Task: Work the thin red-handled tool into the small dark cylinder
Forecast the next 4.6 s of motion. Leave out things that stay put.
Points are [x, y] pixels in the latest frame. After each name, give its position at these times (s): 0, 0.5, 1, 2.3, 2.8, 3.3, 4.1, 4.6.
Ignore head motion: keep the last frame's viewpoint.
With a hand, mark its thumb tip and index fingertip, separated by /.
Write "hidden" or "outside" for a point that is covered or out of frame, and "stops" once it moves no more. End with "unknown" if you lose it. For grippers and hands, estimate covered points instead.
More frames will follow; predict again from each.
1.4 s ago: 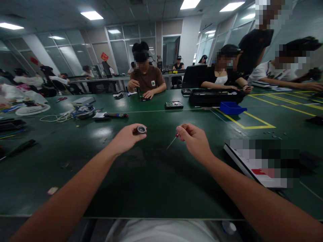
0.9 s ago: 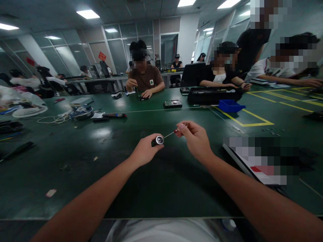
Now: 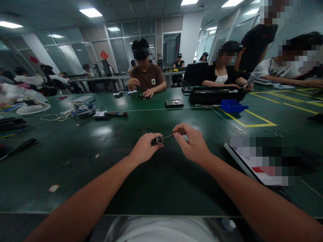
small dark cylinder: [157, 141] [157, 140] [158, 139] [157, 138] [157, 139] [156, 140] [154, 135] [157, 149]
left hand: [162, 145]/[163, 137] [162, 145]/[162, 137] [162, 143]/[163, 135] [162, 143]/[162, 134] [162, 144]/[162, 135] [162, 145]/[161, 136] [160, 138]/[159, 133] [162, 153]/[164, 150]
right hand: [174, 133]/[172, 133] [176, 130]/[171, 129] [180, 122]/[178, 127] [176, 129]/[174, 130] [180, 127]/[178, 129] [179, 127]/[177, 129] [181, 125]/[179, 128] [181, 125]/[179, 128]

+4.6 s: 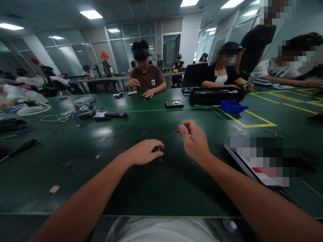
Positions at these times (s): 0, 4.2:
right hand: [181, 126]/[179, 129] [175, 128]/[173, 130]

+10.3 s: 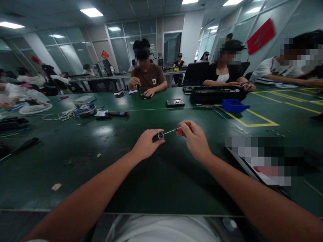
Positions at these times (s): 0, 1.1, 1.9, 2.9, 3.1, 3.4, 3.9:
small dark cylinder: [159, 136] [160, 137] [160, 138] [158, 136] [157, 134] [166, 147] [172, 154]
left hand: [163, 141]/[165, 131] [163, 141]/[165, 131] [163, 143]/[165, 133] [162, 140]/[163, 135] [161, 138]/[162, 132] [173, 152]/[173, 145] [178, 158]/[177, 154]

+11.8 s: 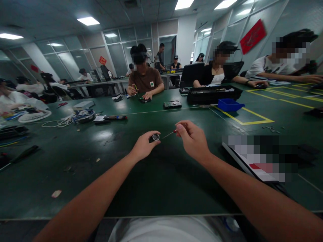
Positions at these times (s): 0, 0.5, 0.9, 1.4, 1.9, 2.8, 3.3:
right hand: [178, 125]/[175, 128] [172, 130]/[172, 132] [173, 130]/[171, 134] [179, 122]/[177, 128] [176, 126]/[174, 129] [179, 125]/[176, 128] [176, 127]/[174, 130]

